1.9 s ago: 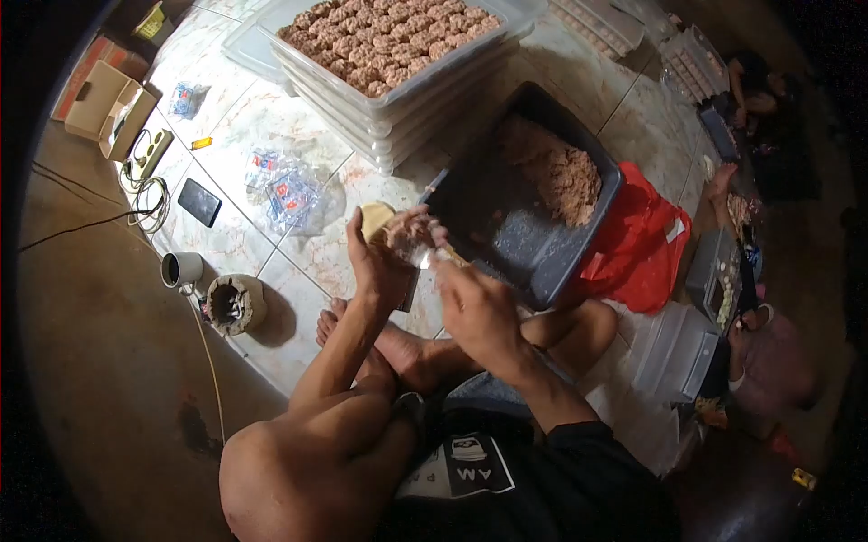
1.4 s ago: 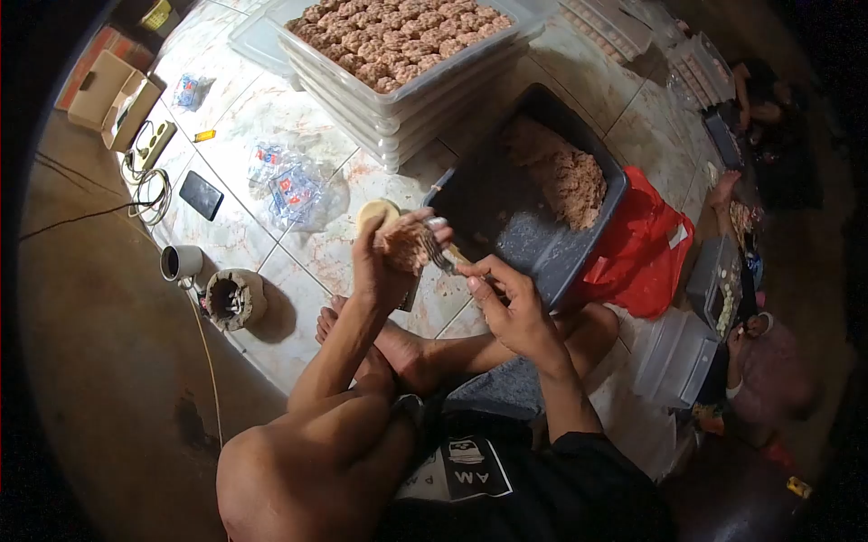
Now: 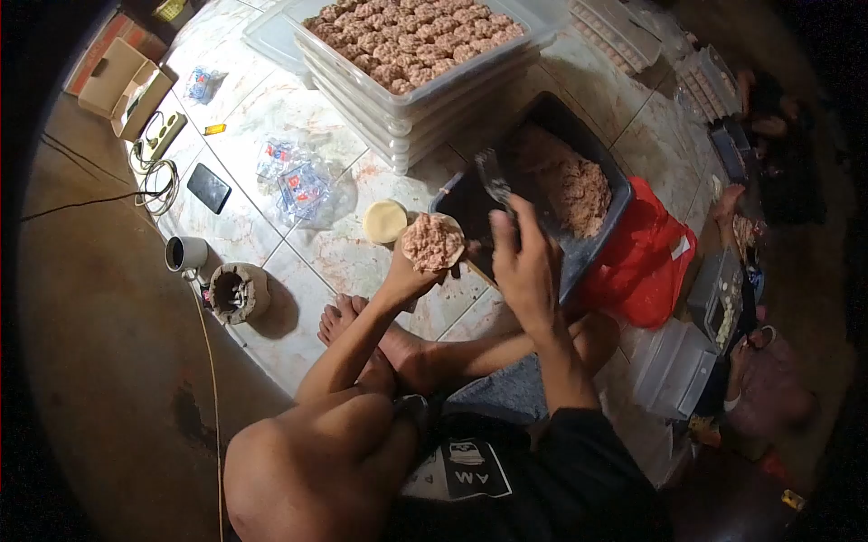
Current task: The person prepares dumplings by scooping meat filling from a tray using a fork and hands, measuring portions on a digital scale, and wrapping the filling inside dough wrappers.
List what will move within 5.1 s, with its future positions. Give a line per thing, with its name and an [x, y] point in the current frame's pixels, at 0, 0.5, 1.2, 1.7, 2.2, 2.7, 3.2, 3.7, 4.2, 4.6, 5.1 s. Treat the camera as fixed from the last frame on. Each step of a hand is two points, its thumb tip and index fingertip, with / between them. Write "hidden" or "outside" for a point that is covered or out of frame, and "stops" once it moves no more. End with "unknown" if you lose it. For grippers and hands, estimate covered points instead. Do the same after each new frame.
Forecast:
metal fork with blue handle: [500, 192] [476, 275] [485, 270] [514, 268] [494, 287] [491, 296] [547, 271] [490, 288] [474, 286] [510, 268] [554, 237]
dumpling wrapper with meat filling: [433, 243] [443, 272] [417, 261] [436, 258] [429, 253] [451, 276] [425, 259] [443, 267] [437, 270] [418, 264] [358, 275]
left hand: [467, 249]/[461, 242] [461, 281]/[446, 249] [467, 282]/[424, 221] [469, 278]/[449, 245] [477, 289]/[453, 264] [468, 276]/[463, 258] [468, 275]/[459, 252] [448, 284]/[442, 266] [455, 285]/[458, 264] [464, 288]/[453, 259] [414, 255]/[378, 266]
right hand: [499, 216]/[506, 205] [473, 282]/[467, 274] [508, 294]/[503, 277] [520, 282]/[517, 279] [496, 307]/[494, 301] [498, 299]/[500, 300] [550, 266]/[553, 268] [496, 298]/[503, 301] [491, 300]/[496, 302] [526, 280]/[521, 279] [564, 248]/[565, 246]

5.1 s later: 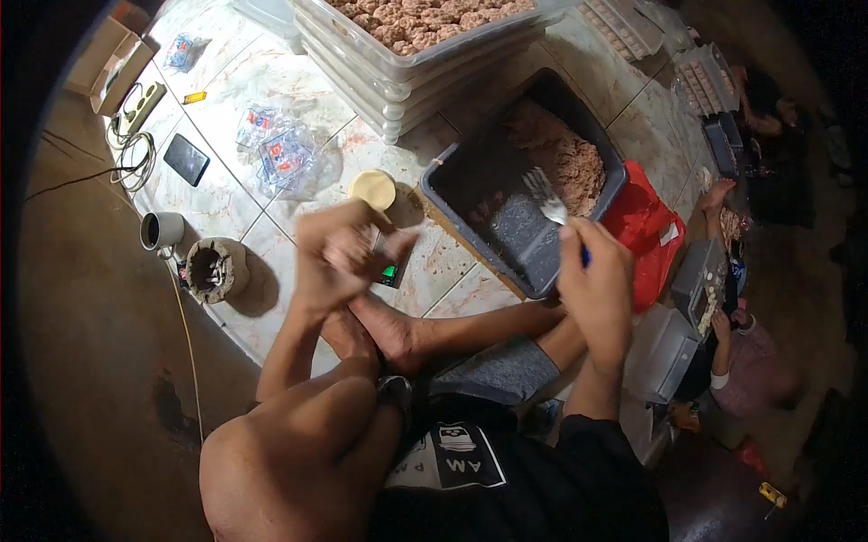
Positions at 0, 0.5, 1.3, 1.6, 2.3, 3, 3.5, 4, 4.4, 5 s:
metal fork with blue handle: [559, 217] hidden hidden [522, 212] [495, 234] [523, 212] [519, 236] [496, 236] [461, 196] [528, 225]
dumpling wrapper with meat filling: [351, 251] [371, 296] [359, 287] [302, 258] [391, 244] [394, 248] [394, 248] hidden hidden hidden
round pale yellow dough wrapper: hidden hidden hidden hidden hidden [353, 184] [384, 218] [387, 226] [397, 230] [389, 224]
left hand: [412, 229]/[371, 241] [408, 270]/[378, 284] [401, 262]/[370, 266] [352, 234]/[320, 236] [401, 256]/[387, 230] [323, 162]/[351, 157] [349, 188]/[390, 187] [363, 199]/[393, 194] [372, 202]/[405, 199] [352, 198]/[394, 196]
right hand: [570, 229]/[568, 227] [545, 192]/[549, 181] [534, 180]/[540, 175] [535, 218]/[533, 216] [494, 238]/[492, 231] [531, 225]/[526, 203] [531, 251]/[533, 243] [504, 237]/[505, 238] [467, 196]/[470, 193] [531, 229]/[535, 229]

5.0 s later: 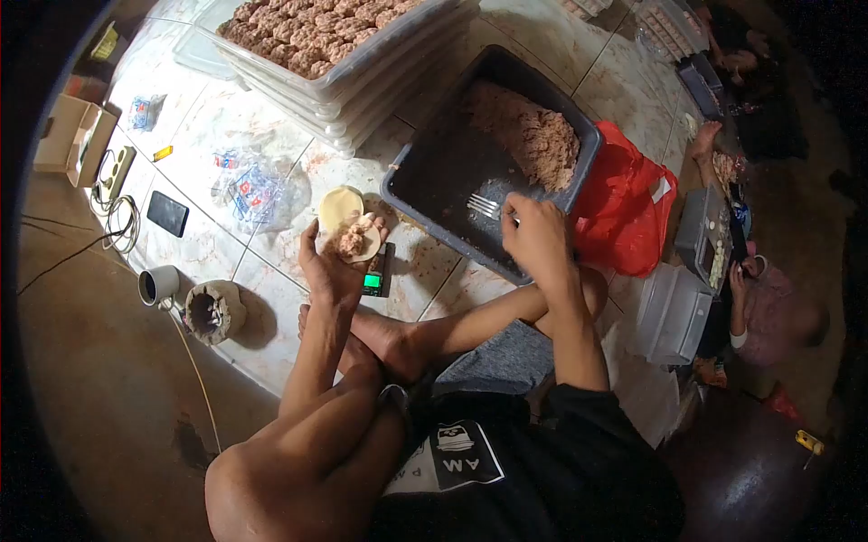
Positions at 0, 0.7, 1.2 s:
metal fork with blue handle: [498, 211] [426, 206] [439, 206]
right hand: [501, 215]/[506, 214] [437, 209]/[438, 205] [455, 222]/[458, 214]

